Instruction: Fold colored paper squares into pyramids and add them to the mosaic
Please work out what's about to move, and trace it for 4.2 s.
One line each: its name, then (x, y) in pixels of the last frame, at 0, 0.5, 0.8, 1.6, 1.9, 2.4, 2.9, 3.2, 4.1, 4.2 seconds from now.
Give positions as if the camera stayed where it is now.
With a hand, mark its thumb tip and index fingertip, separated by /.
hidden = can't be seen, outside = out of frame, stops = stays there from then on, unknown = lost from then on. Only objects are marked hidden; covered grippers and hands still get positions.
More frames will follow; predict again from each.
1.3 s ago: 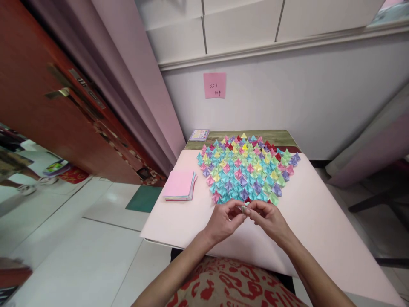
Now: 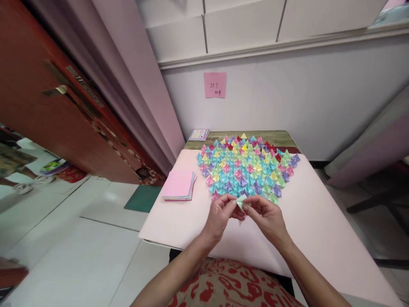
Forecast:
light green paper pyramid: (241, 202) (241, 204) (240, 206) (237, 206) (239, 203) (239, 205) (243, 206) (242, 207) (238, 215) (238, 215)
left hand: (241, 202)/(240, 203) (242, 205)/(238, 203) (243, 208)/(240, 207) (233, 195)/(239, 198) (227, 190)/(237, 199) (246, 211)/(240, 203) (240, 205)/(242, 205) (239, 204)/(240, 205) (234, 208)/(236, 209) (234, 207)/(237, 210)
right hand: (244, 206)/(244, 205) (245, 208)/(241, 204) (244, 209)/(242, 211) (249, 202)/(244, 198) (250, 206)/(249, 199) (246, 210)/(244, 206) (251, 206)/(248, 204) (254, 206)/(249, 204) (250, 222)/(244, 219) (249, 221)/(244, 220)

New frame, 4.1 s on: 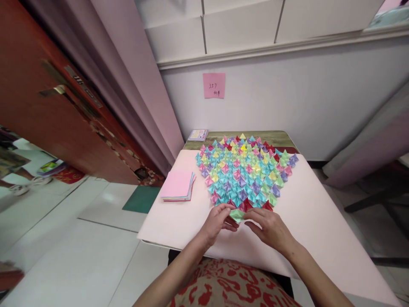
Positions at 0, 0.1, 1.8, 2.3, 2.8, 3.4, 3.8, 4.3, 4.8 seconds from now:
light green paper pyramid: (237, 215) (237, 215) (235, 128) (235, 132) (235, 136) stops
right hand: (248, 221)/(243, 219) (248, 221)/(243, 220) (237, 129)/(240, 128) unknown

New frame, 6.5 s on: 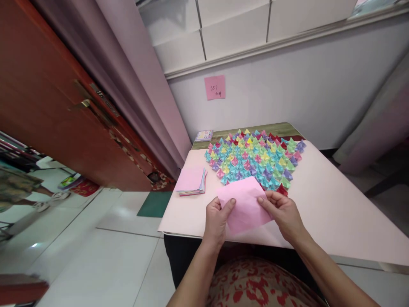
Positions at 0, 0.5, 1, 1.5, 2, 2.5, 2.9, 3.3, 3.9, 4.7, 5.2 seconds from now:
pink paper square: (244, 204) (246, 202) (248, 209) (245, 186) (235, 200) (241, 198) (240, 195) (244, 198) (247, 203) stops
left hand: (235, 199)/(234, 195) (233, 200)/(233, 196) (229, 203)/(231, 199) (213, 193)/(227, 197) (237, 200)/(233, 195) (244, 204)/(242, 207) (244, 204)/(241, 199) (251, 211)/(242, 201) (244, 209)/(244, 202) (246, 207)/(246, 210) (239, 203)/(243, 208)
right hand: (259, 198)/(257, 199) (261, 195)/(261, 196) (269, 197)/(265, 195) (260, 194)/(261, 196) (259, 206)/(255, 204) (261, 202)/(260, 200) (259, 204)/(262, 207) (253, 207)/(251, 201) (249, 212)/(247, 210) (253, 207)/(251, 199) (260, 224)/(259, 208)

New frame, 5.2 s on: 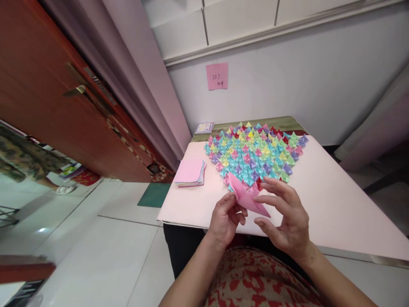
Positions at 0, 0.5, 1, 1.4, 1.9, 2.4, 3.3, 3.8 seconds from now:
pink paper square: (247, 195) (245, 194) (246, 193) (244, 192) (247, 194) (246, 196) (246, 190) (240, 188)
right hand: (256, 216)/(256, 199) (253, 216)/(260, 204) (247, 211)/(253, 200) (251, 208)/(258, 200) (251, 204)/(258, 206) (249, 213)/(246, 200) (244, 202)/(248, 202) (246, 192)/(246, 181)

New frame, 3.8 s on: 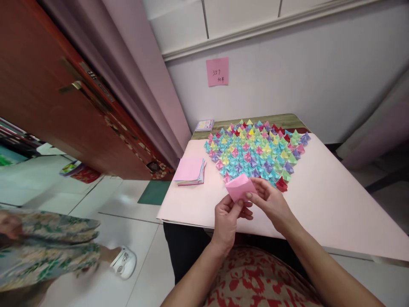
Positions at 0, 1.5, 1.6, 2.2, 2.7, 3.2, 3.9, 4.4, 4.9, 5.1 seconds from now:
pink paper square: (241, 188) (239, 193) (240, 193) (247, 199) (246, 198) (243, 195) (249, 198) (251, 199) (251, 206) (252, 206)
left hand: (244, 199)/(247, 196) (235, 195)/(240, 192) (229, 193)/(240, 193) (243, 205)/(245, 192) (241, 202)/(245, 199) (249, 203)/(245, 201) (245, 209)/(244, 191) (245, 207)/(251, 194) (249, 208)/(249, 198) (251, 209)/(250, 203)
right hand: (247, 192)/(247, 180) (252, 200)/(246, 201) (250, 200)/(249, 201) (252, 202)/(248, 194) (251, 201)/(248, 197) (253, 199)/(250, 189) (250, 204)/(249, 200) (252, 205)/(254, 213) (251, 212)/(251, 218) (251, 211)/(252, 218)

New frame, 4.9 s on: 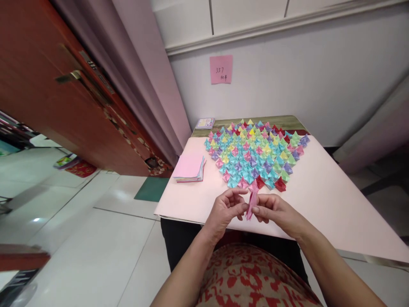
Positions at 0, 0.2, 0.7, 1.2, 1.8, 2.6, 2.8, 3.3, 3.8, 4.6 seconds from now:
pink paper square: (252, 203) (252, 203) (251, 205) (252, 205) (246, 198) (249, 198) (247, 199) (244, 195) (249, 203) (248, 202)
left hand: (250, 205)/(249, 196) (251, 206)/(250, 201) (248, 206)/(248, 208) (247, 204)/(246, 211) (246, 202)/(242, 193) (250, 205)/(248, 195) (247, 201)/(247, 200) (249, 200)/(242, 196) (251, 211)/(254, 196) (249, 201)/(247, 202)
right hand: (252, 209)/(251, 216) (251, 208)/(251, 215) (253, 205)/(252, 210) (257, 205)/(257, 209) (252, 205)/(248, 200) (250, 203)/(249, 191) (251, 202)/(249, 199) (253, 199)/(248, 189) (248, 206)/(249, 210) (252, 203)/(250, 202)

